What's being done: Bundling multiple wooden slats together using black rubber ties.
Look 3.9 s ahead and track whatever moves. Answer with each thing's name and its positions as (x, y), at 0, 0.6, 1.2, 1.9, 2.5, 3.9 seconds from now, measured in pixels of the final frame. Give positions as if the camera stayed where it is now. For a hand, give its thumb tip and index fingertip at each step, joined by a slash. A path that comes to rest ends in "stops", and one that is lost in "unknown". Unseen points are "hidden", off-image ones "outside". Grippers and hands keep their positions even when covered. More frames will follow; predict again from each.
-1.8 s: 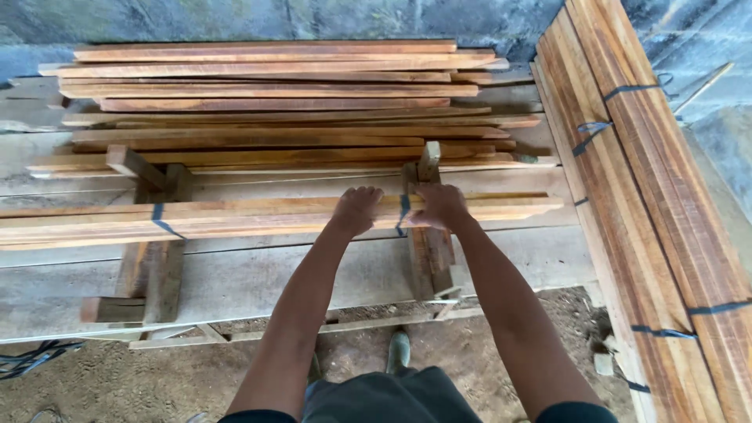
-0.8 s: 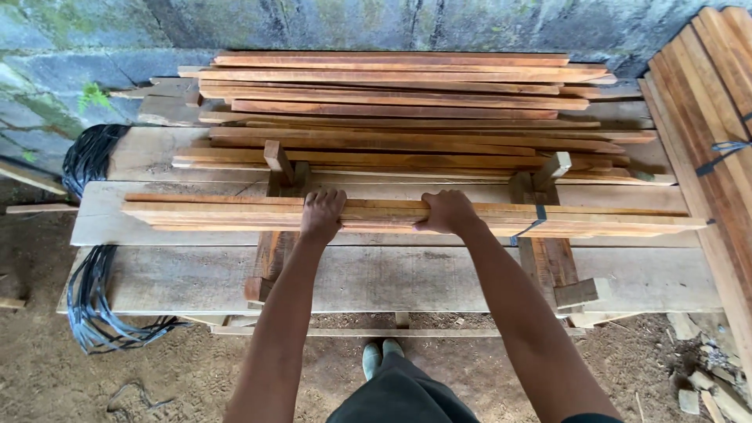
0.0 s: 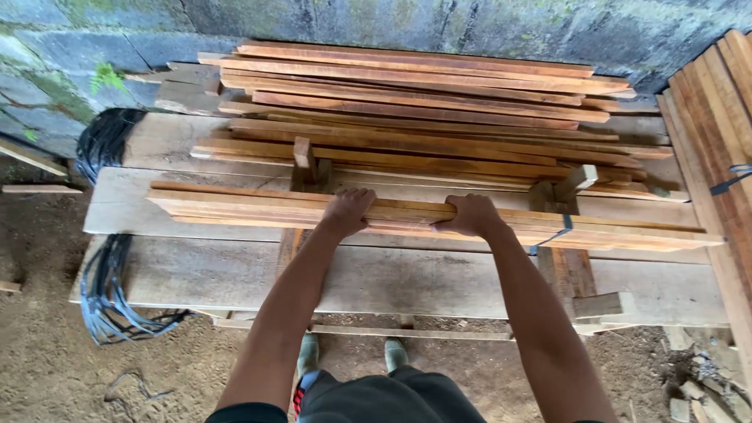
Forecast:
left hand: (364, 225)/(367, 203) (249, 223)/(232, 198) (227, 210)/(220, 199) (152, 184)/(169, 179) (154, 186)/(170, 187) (355, 232)/(340, 202)
right hand: (433, 231)/(448, 212) (332, 229)/(346, 207) (324, 224)/(347, 206) (260, 215)/(294, 196) (259, 216)/(296, 196) (402, 238)/(404, 206)

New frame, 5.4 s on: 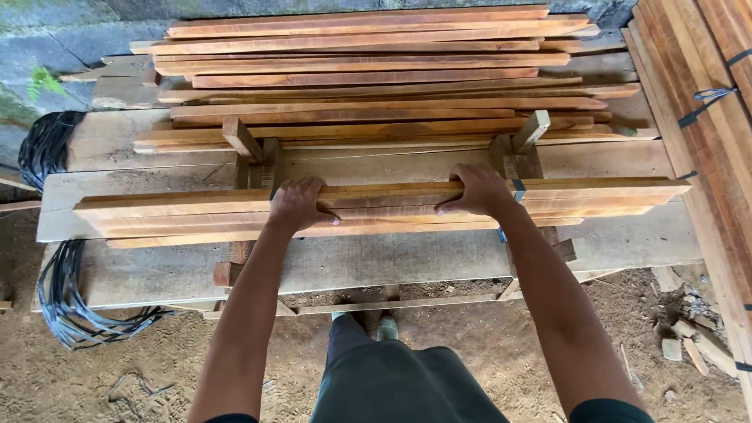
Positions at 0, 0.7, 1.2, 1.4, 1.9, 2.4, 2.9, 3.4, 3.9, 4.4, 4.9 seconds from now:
bundle of wooden slats tied with black rubber: (385, 207) (376, 195) (379, 190) (379, 190) (383, 191) (384, 207) (382, 176) (375, 175) stops
left hand: (334, 223)/(320, 189) (349, 206)/(335, 182) (335, 223)/(346, 184) (292, 220)/(307, 184) (299, 218)/(311, 179) (296, 235)/(309, 195) (295, 185)/(294, 158) (371, 182)/(374, 155) (308, 198)/(301, 167) (331, 192)/(304, 170) (333, 191)/(303, 172)
right hand: (441, 213)/(454, 182) (399, 201)/(407, 174) (441, 221)/(431, 172) (467, 218)/(460, 171) (479, 208)/(463, 171) (495, 228)/(475, 195) (487, 178)/(485, 143) (387, 182)/(388, 161) (460, 185)/(469, 155) (450, 184)/(468, 157) (448, 184)/(464, 159)

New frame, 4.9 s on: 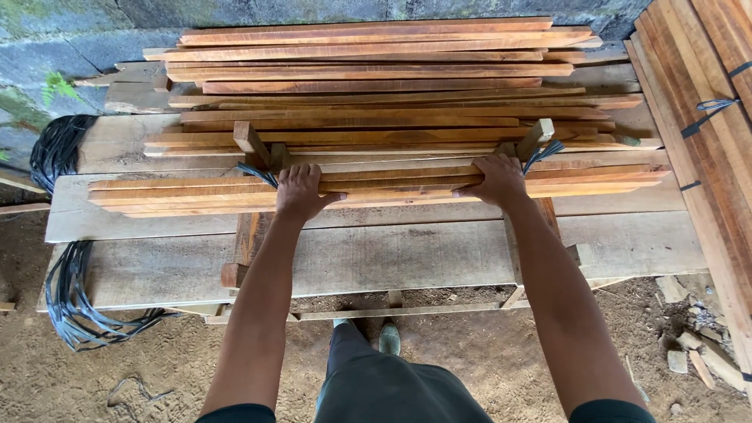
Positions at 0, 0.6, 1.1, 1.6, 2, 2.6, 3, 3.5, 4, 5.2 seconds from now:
bundle of wooden slats tied with black rubber: (385, 187) (383, 191) (382, 198) (385, 191) (386, 190) (378, 190) (377, 192) (387, 196) (397, 195) (458, 160)
left hand: (343, 199)/(314, 180) (338, 203)/(318, 180) (338, 207)/(317, 186) (347, 189)/(331, 167) (346, 187)/(330, 164) (345, 189)/(329, 164) (347, 192)/(331, 168) (346, 189)/(333, 172) (352, 213)/(323, 224) (365, 173)/(373, 176)
right hand: (458, 195)/(474, 170) (461, 201)/(477, 178) (465, 207)/(476, 186) (445, 192)/(461, 164) (445, 189)/(459, 160) (445, 189)/(460, 161) (446, 189)/(463, 166) (446, 191)/(466, 169) (446, 174)/(466, 185) (541, 145)/(563, 140)

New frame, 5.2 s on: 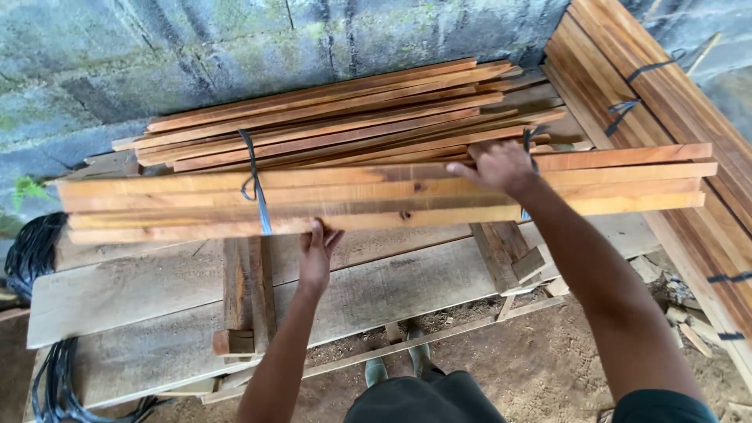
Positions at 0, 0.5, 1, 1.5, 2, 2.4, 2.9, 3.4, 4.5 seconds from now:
bundle of wooden slats tied with black rubber: (394, 195) (456, 138) (553, 161) (677, 181) (737, 179) outside outside (745, 168) (745, 158)
left hand: (314, 225)/(323, 225) (356, 134)/(364, 131) (481, 132)/(482, 133) (639, 134)/(628, 143) (738, 103)/(712, 118) outside/(736, 105) outside outside/(701, 106) outside
right hand: (457, 169)/(479, 160) (556, 138)/(593, 139) (711, 191)/(741, 202) outside outside outside outside outside outside

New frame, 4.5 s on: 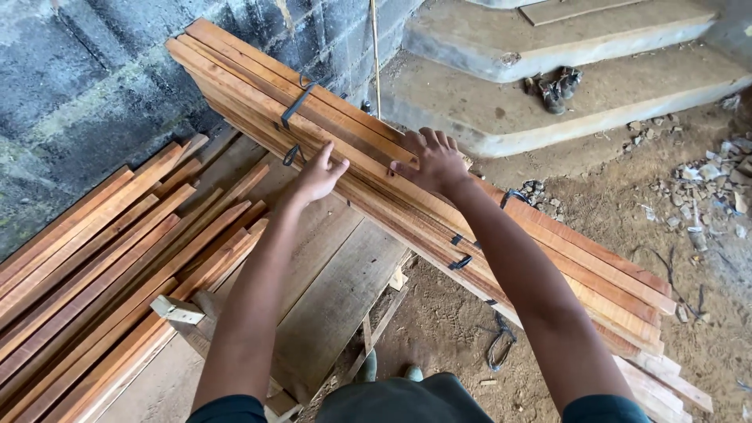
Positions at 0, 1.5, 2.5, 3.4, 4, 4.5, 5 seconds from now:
bundle of wooden slats tied with black rubber: (394, 162) (63, 162) stops
left hand: (349, 159)/(332, 142) outside outside outside outside outside outside
right hand: (393, 164)/(406, 133) (167, 344)/(162, 289) outside/(25, 409) outside (12, 422)/(36, 377) (108, 403)/(118, 361) (107, 410)/(116, 357)

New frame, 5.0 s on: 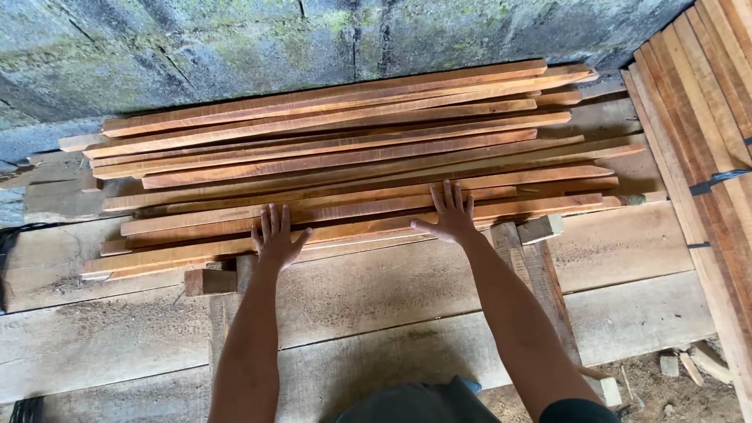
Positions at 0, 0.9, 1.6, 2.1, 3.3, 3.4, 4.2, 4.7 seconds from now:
bunch of loose wooden slats: (329, 116) (329, 116) (335, 116) (340, 121) (350, 137) (352, 142) (352, 168) (352, 178)
left hand: (311, 230)/(286, 206) (316, 235)/(284, 204) (277, 131)/(257, 96) (268, 109)/(258, 94) (290, 129)/(269, 128) (290, 126)/(270, 136) (297, 175)/(278, 163) (290, 149)/(281, 159)
right hand: (411, 224)/(432, 186) (412, 226)/(431, 184) (418, 104)/(426, 77) (411, 92)/(417, 76) (405, 105)/(422, 101) (401, 103)/(426, 112) (416, 147)/(436, 138) (427, 121)/(444, 140)

